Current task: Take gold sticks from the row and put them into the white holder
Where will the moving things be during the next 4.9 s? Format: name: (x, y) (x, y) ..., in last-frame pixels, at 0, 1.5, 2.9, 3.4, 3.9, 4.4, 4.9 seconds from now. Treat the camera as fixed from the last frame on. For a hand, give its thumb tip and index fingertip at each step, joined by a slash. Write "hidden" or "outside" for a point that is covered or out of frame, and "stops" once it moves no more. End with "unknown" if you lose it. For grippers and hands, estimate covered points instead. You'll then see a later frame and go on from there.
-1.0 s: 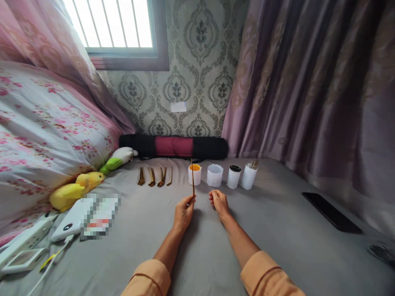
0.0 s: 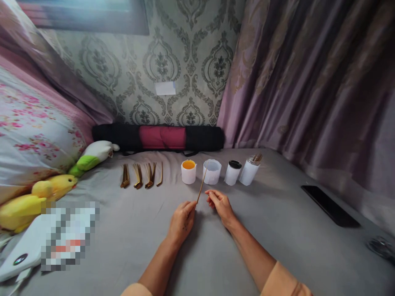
thin gold stick: (201, 187) (207, 192) (212, 192) (212, 193) stops
right hand: (210, 192)/(206, 194) (207, 192)/(204, 194) (211, 193)/(206, 194) (214, 192)/(209, 193) (222, 188)/(216, 188) (232, 184)/(226, 183) (235, 182)/(229, 183)

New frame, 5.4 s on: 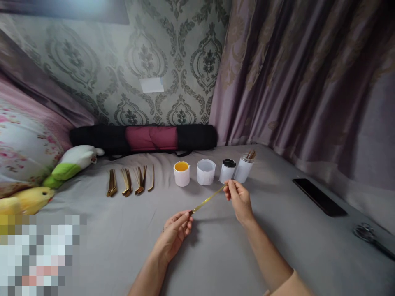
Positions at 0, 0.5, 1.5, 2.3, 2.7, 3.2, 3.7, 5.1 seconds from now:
thin gold stick: (209, 198) (221, 193) (271, 143) (260, 146) (254, 150) (251, 152) stops
right hand: (231, 182)/(225, 184) (246, 176)/(240, 178) (302, 126)/(291, 128) (279, 127)/(272, 129) (267, 132)/(261, 134) (260, 138)/(255, 141) (256, 143)/(253, 144) (253, 148)/(249, 149)

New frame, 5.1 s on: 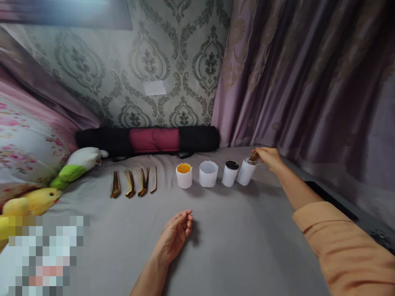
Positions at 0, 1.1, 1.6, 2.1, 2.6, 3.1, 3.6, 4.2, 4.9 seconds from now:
left hand: (187, 215)/(191, 211) (187, 214)/(190, 211) (187, 215)/(191, 213) (189, 215)/(191, 214) (185, 208)/(186, 209) (161, 196)/(162, 195) (153, 189)/(156, 187) (154, 189)/(155, 188) unknown
right hand: (256, 149)/(252, 151) (269, 146)/(264, 149) (275, 153)/(268, 154) (218, 187)/(214, 191) (212, 196)/(209, 201) stops

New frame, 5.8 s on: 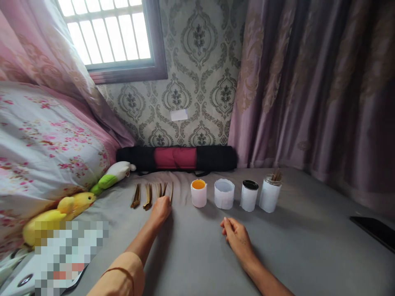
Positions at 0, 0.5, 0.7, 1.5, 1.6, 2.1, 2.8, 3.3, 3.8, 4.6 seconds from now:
thin gold stick: hidden hidden (166, 191) (171, 197) (173, 197) (178, 203) (183, 205) (187, 202) (197, 196) (218, 209)
left hand: (167, 204)/(170, 205) (168, 202)/(170, 203) (169, 199)/(171, 201) (175, 205)/(175, 206) (176, 206)/(176, 206) (184, 213)/(185, 210) (192, 217)/(195, 215) (196, 224)/(199, 218) (199, 229)/(205, 224) (203, 236)/(209, 230)

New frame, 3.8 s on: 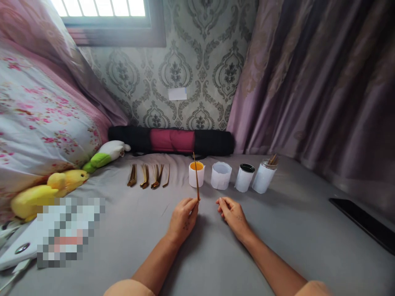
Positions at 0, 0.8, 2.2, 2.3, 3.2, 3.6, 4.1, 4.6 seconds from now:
thin gold stick: (197, 176) (217, 189) (223, 195) (223, 196) (223, 197) (225, 196) (230, 195) (229, 197)
left hand: (198, 205)/(204, 202) (202, 211)/(207, 207) (204, 214)/(206, 213) (203, 214)/(206, 213) (203, 213)/(207, 213) (203, 211)/(208, 210) (208, 208)/(209, 210) (210, 212)/(213, 214)
right hand: (220, 199)/(216, 204) (223, 198)/(218, 199) (221, 199)/(216, 199) (221, 199)/(216, 200) (220, 199)/(216, 200) (224, 197)/(219, 198) (228, 195)/(223, 196) (229, 197)/(223, 198)

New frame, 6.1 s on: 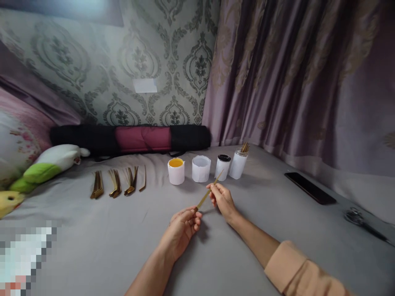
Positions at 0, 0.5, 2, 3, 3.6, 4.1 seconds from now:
thin gold stick: (209, 191) (209, 193) (212, 193) (234, 170) (259, 139) (261, 132)
right hand: (212, 185)/(208, 189) (223, 174)/(217, 177) (230, 171)/(227, 174) (253, 151)/(251, 153) (279, 121)/(276, 125) (282, 113)/(277, 116)

